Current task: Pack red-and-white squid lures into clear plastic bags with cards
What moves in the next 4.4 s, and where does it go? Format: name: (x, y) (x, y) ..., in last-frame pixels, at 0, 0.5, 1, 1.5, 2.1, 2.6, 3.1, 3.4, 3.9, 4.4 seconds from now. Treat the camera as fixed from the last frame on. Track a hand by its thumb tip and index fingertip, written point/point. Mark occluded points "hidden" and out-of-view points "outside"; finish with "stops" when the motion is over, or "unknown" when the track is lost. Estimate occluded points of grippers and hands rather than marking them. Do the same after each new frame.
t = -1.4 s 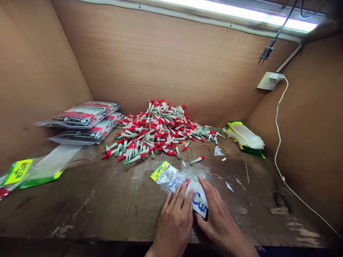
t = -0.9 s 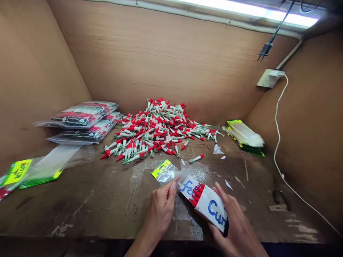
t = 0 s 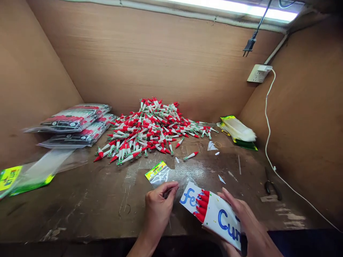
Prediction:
clear plastic bag with yellow-green header: (166, 180) (171, 183) (168, 185) (169, 186) (167, 189) (165, 183) (169, 165) (167, 160) (147, 183) (157, 169)
white card holder with blue lettering: (212, 212) (209, 214) (211, 209) (201, 205) (190, 203) (186, 183) (172, 163) (162, 150) (144, 168) (149, 151)
bunch of red-and-white squid lures: (202, 206) (198, 210) (200, 204) (192, 193) (185, 189) (179, 183) (173, 165) hidden hidden hidden
left hand: (176, 186)/(178, 185) (179, 196)/(185, 188) (182, 207)/(191, 194) (185, 213)/(194, 193) (187, 216)/(197, 197) (169, 213)/(171, 169) (172, 182)/(171, 154) (168, 173)/(172, 159) (161, 187)/(170, 153) (167, 181)/(169, 150)
right hand: (229, 231)/(226, 192) (223, 230)/(216, 189) (228, 227)/(219, 187) (214, 222)/(208, 188) (207, 223)/(191, 193) (205, 197)/(189, 185) unknown

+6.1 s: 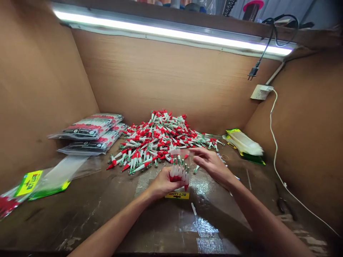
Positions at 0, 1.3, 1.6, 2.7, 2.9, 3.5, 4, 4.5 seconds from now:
clear plastic bag with yellow-green header: (178, 175) (179, 180) (179, 180) (179, 187) (179, 184) (171, 199) stops
bunch of red-and-white squid lures: (178, 176) (180, 175) (180, 175) (179, 179) (178, 178) (177, 194) stops
left hand: (189, 183)/(180, 183) (186, 180)/(184, 180) (186, 180)/(185, 177) (185, 182)/(183, 182) (186, 184)/(184, 183) (178, 193)/(173, 192) (178, 182)/(177, 180) (177, 179)/(176, 182)
right hand: (195, 157)/(191, 154) (193, 166)/(193, 169) (187, 168)/(188, 168) (184, 170)/(181, 171) (185, 170)/(183, 172) (188, 175)/(189, 180) (188, 177)/(184, 178) (188, 176)/(184, 178)

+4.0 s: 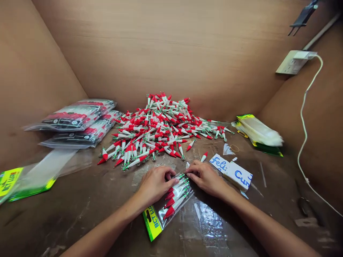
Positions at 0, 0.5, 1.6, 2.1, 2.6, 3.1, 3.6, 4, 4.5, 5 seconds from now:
clear plastic bag with yellow-green header: (169, 204) (170, 203) (174, 201) (172, 203) (170, 208) (167, 210) (165, 214) (168, 209) (165, 213) (164, 219)
bunch of red-and-white squid lures: (176, 195) (176, 195) (177, 192) (177, 195) (175, 197) (174, 199) (172, 202) (172, 201) (169, 204) (169, 208)
left hand: (178, 181)/(176, 178) (176, 178)/(175, 180) (178, 215)/(181, 175) (178, 206)/(181, 175) (179, 206)/(184, 177) (178, 213)/(182, 181) (179, 215)/(181, 182) (171, 218)/(165, 185) (169, 214)/(168, 184) (172, 182)/(173, 184)
right hand: (189, 174)/(185, 175) (189, 174)/(185, 175) (192, 177)/(184, 176) (188, 182)/(181, 176) (191, 181)/(185, 182) (193, 183)/(183, 185) (190, 184)/(183, 188) (183, 183)/(180, 184) (183, 194)/(175, 186) (187, 194)/(178, 190)

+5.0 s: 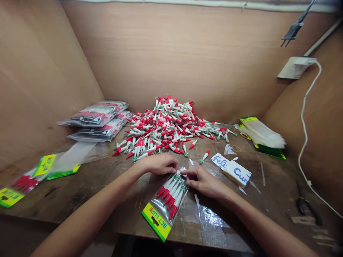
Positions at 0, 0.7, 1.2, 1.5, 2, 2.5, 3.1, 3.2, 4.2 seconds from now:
clear plastic bag with yellow-green header: (167, 202) (176, 208) (174, 209) (175, 209) (175, 209) (176, 209) (179, 213) (179, 214) (176, 207)
bunch of red-and-white squid lures: (172, 193) (178, 198) (177, 199) (178, 198) (178, 198) (179, 197) (180, 201) (180, 203) (179, 196)
right hand: (188, 183)/(180, 180) (186, 178)/(179, 174) (183, 178)/(178, 175) (184, 180)/(179, 173) (184, 178)/(179, 176) (185, 177)/(182, 179) (185, 179)/(180, 181) (185, 180)/(179, 183) (186, 180)/(189, 182)

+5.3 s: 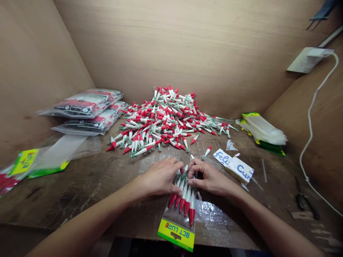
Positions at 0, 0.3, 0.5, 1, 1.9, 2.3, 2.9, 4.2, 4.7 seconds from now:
clear plastic bag with yellow-green header: (180, 206) (180, 205) (180, 202) (181, 191) (178, 174) (183, 173) stops
bunch of red-and-white squid lures: (183, 196) (183, 195) (184, 192) (184, 183) (182, 170) (187, 171) stops
left hand: (181, 195)/(180, 175) (186, 189)/(185, 178) (186, 189)/(187, 175) (190, 175)/(190, 156) (181, 173)/(184, 153) (187, 187)/(186, 161) (184, 178)/(188, 161) (187, 181)/(188, 161) (186, 178)/(188, 161)
right hand: (189, 183)/(191, 181) (190, 180)/(191, 181) (191, 177)/(193, 178) (195, 171)/(196, 172) (195, 166)/(195, 166) (195, 163)/(194, 162) (197, 168)/(196, 167) (194, 159)/(191, 162) (197, 169)/(194, 168)

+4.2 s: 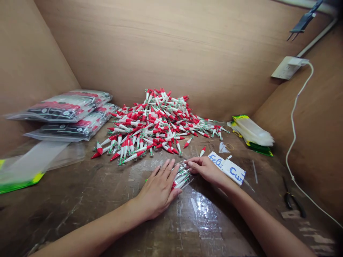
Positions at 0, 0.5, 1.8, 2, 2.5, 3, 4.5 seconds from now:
clear plastic bag with yellow-green header: (177, 180) (176, 180) (175, 179) (176, 178) (175, 179) (174, 178) (169, 180)
bunch of red-and-white squid lures: (181, 178) (181, 176) (180, 177) (180, 175) (180, 177) (180, 177) (173, 179)
left hand: (180, 189)/(181, 167) (179, 185)/(181, 166) (176, 186)/(179, 180) (176, 185)/(179, 181) (175, 182)/(179, 182) (176, 185)/(179, 181) (175, 210)/(177, 187)
right hand: (188, 164)/(185, 167) (190, 174)/(187, 173) (194, 180)/(189, 181) (195, 179)/(188, 179) (196, 181)/(188, 180) (195, 182)/(189, 183) (189, 173)/(188, 174)

